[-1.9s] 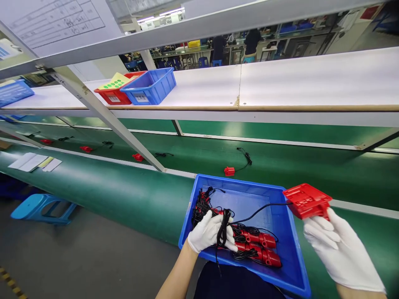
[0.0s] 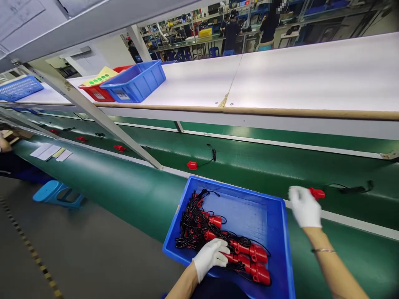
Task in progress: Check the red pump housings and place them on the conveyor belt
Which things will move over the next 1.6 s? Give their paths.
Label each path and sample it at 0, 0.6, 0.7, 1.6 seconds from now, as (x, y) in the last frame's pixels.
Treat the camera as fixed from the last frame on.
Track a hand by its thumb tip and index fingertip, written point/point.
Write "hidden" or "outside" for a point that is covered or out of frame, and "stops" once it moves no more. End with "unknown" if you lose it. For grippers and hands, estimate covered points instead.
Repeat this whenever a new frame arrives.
red pump housing with black cable: (215, 221) (205, 218) (206, 217) (216, 233)
left hand: (221, 240)/(226, 245) (208, 236)/(213, 240) (208, 235)/(213, 239) unknown

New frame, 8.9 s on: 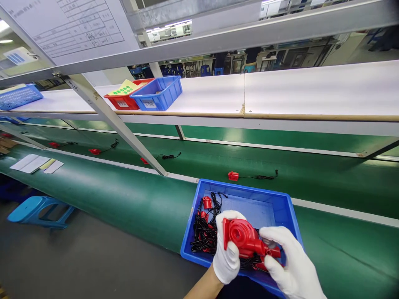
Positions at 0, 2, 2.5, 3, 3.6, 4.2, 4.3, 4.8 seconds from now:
red pump housing with black cable: (244, 238) hidden outside (323, 174) (264, 174) stops
red pump housing with black cable: (207, 202) (207, 202) (207, 202) (207, 202) (205, 203) (204, 203) (206, 205) (239, 212)

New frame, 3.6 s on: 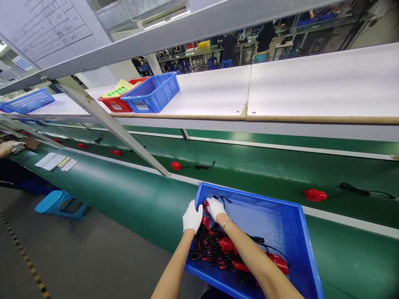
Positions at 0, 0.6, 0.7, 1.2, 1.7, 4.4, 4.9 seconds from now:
red pump housing with black cable: (206, 208) (205, 207) (207, 210) (239, 226) (244, 246) (376, 255) (349, 211)
large blue plastic bin: (249, 245) (247, 240) (248, 241) (244, 251) (244, 251) (244, 251) (239, 241)
left hand: (200, 205)/(197, 203) (200, 205)/(198, 204) (200, 205)/(198, 203) (232, 217)/(235, 207) (226, 233)/(238, 229) (226, 234)/(234, 234) (198, 206)/(194, 204)
right hand: (204, 206)/(207, 202) (201, 205)/(203, 199) (205, 206)/(207, 201) (247, 225)/(242, 220) (247, 257)/(246, 239) (391, 250)/(389, 276) unknown

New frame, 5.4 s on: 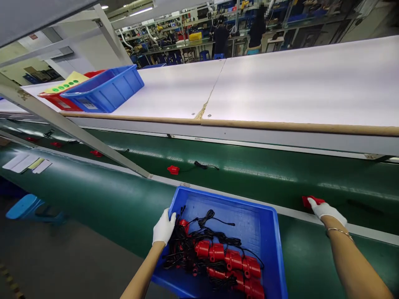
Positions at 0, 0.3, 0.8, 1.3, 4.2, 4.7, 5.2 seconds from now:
red pump housing with black cable: (312, 203) (191, 182) stops
red pump housing with black cable: (251, 267) (251, 267) (250, 267) (224, 259) (322, 263) outside (318, 201)
large blue plastic bin: (221, 248) (221, 253) (219, 252) (211, 267) (211, 267) (215, 248) (222, 246)
left hand: (173, 213)/(171, 211) (173, 214)/(172, 212) (172, 215)/(171, 211) (221, 274)/(216, 230) (186, 234)/(195, 235) (173, 214)/(171, 211) (173, 214)/(170, 212)
right hand: (312, 192)/(317, 197) (268, 220)/(267, 218) (238, 272)/(242, 270) (234, 248)/(239, 257) (360, 269)/(353, 298) outside (315, 197)/(324, 206)

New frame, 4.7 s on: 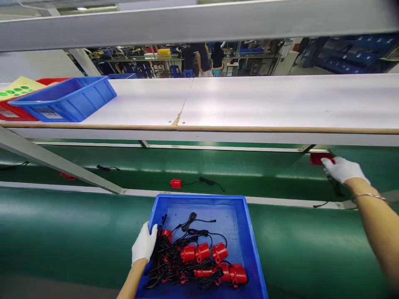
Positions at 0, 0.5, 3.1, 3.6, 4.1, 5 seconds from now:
red pump housing with black cable: (322, 159) (274, 187) (169, 184) stops
red pump housing with black cable: (219, 252) (219, 252) (207, 275) (209, 286) (239, 262) (303, 218)
large blue plastic bin: (201, 248) (206, 244) (190, 271) stops
left hand: (155, 225)/(152, 224) (155, 226)/(151, 225) outside/(173, 257) outside (195, 269)/(200, 249) (174, 251)/(182, 249)
right hand: (322, 156)/(328, 169) (271, 184)/(278, 190) outside outside (243, 275)/outside (315, 239)/(320, 260)

